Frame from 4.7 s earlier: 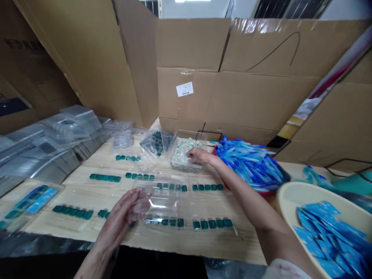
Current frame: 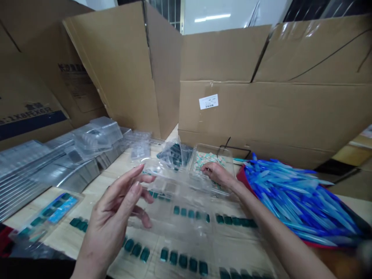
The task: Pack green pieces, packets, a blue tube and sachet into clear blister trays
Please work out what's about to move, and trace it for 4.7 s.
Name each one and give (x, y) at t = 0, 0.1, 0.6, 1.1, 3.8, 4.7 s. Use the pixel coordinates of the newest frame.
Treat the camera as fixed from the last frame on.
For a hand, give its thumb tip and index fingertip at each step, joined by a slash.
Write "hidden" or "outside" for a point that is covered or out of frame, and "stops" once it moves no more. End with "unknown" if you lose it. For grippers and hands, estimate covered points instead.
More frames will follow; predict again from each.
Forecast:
clear blister tray: (177, 194) (169, 198) (163, 220) (171, 225) (156, 185) (154, 209)
left hand: (141, 188)/(139, 166) (139, 190)/(137, 172) (144, 201)/(142, 192) (152, 202)/(151, 196) (142, 176)/(134, 158) (142, 203)/(134, 190)
right hand: (204, 171)/(202, 174) (205, 172)/(202, 175) (199, 177)/(197, 178) (194, 178)/(194, 177) unknown

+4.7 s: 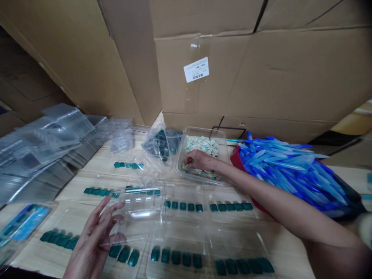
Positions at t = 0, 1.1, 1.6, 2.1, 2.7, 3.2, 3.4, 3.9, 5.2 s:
clear blister tray: (137, 215) (131, 224) (133, 225) stops
left hand: (116, 215)/(110, 196) (111, 223)/(106, 201) (113, 223)/(109, 200) (112, 220)/(109, 200) (116, 221)/(113, 200) (115, 223)/(112, 201) (116, 221)/(112, 200) (117, 221)/(114, 200) (114, 223)/(111, 202)

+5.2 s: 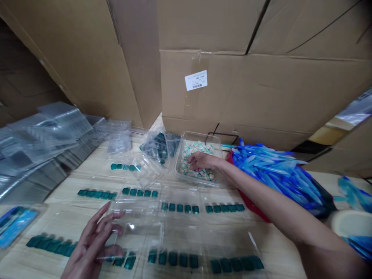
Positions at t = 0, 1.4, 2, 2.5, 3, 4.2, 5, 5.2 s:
clear blister tray: (134, 226) (136, 227) (135, 228) (138, 227) (157, 217) (171, 236) (172, 241) (169, 242)
bunch of small white-green packets: hidden hidden hidden (198, 163) (194, 161) (155, 239) (153, 248) (150, 248)
left hand: (115, 223)/(110, 203) (117, 223)/(111, 202) (117, 220)/(111, 203) (120, 224)/(116, 202) (137, 210)/(134, 192) (149, 231)/(155, 211) stops
right hand: (192, 170)/(189, 167) (208, 171)/(204, 170) (216, 175)/(214, 177) (198, 172)/(195, 170) (190, 172)/(189, 164) (160, 242)/(155, 237) (157, 261)/(157, 260) (158, 258)/(154, 258)

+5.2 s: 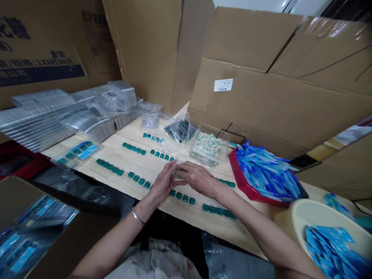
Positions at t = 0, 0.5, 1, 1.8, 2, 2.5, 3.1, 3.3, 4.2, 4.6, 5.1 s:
clear blister tray: (186, 174) (190, 179) (196, 181) (212, 192) (218, 197) (213, 199) (222, 206) (223, 206) (221, 200) (179, 178) (70, 199)
bunch of small white-green packets: (176, 174) (177, 174) (182, 178) (197, 186) (201, 189) (198, 190) (206, 198) (205, 199) (206, 200) (164, 185) (41, 221)
blue tube: hidden hidden hidden (255, 177) (233, 184) (220, 183) (230, 192) (229, 193) (226, 187) (181, 166) (61, 186)
blue sachet: hidden hidden hidden hidden hidden hidden hidden (318, 233) (231, 205) (185, 184) (79, 199)
left hand: (178, 164)/(179, 160) (179, 168)/(180, 160) (184, 171)/(185, 163) (199, 178)/(199, 172) (206, 181)/(207, 176) (202, 184)/(204, 177) (211, 193)/(212, 184) (211, 194)/(212, 184) (207, 191)/(205, 182) (163, 177)/(162, 170) (37, 214)/(37, 206)
right hand: (181, 177)/(177, 179) (224, 150)/(221, 149) unknown

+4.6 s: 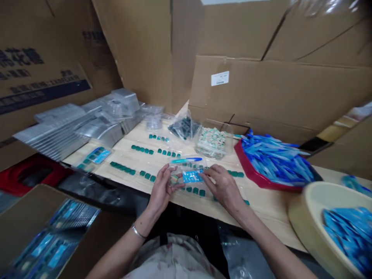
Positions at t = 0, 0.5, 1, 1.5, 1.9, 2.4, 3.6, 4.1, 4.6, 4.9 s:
clear blister tray: (186, 172) (93, 197) (85, 205) (114, 182) (115, 180) (120, 180) (88, 165) (96, 158) (91, 159) (91, 159)
clear tray of green pieces: (123, 168) (123, 168) (118, 169) (117, 159) (110, 173) (120, 167) (83, 160) (91, 155) (88, 157) (88, 157)
bunch of small white-green packets: (173, 179) (72, 217) (65, 225) (108, 194) (108, 192) (112, 191) (76, 176) hidden hidden hidden
blue tube: (187, 160) (84, 186) (76, 196) (103, 178) (107, 174) (112, 175) hidden hidden hidden hidden
blue sachet: (192, 177) (101, 197) (93, 204) (121, 178) (121, 176) (128, 176) (95, 163) (101, 157) stops
left hand: (171, 172)/(170, 165) (68, 211)/(67, 204) (57, 222)/(57, 216) (99, 193)/(98, 191) (98, 189)/(104, 186) (92, 189)/(105, 183) (68, 171)/(66, 170) (77, 162)/(74, 169) (147, 142)/(147, 140) (161, 136)/(159, 133)
right hand: (204, 175)/(204, 178) (136, 174)/(134, 165) (124, 178)/(118, 168) (121, 162)/(121, 155) (113, 180)/(112, 171) (119, 160)/(115, 157) (100, 151)/(102, 151) (120, 159)/(119, 160) (170, 147)/(172, 147) (169, 147)/(167, 147)

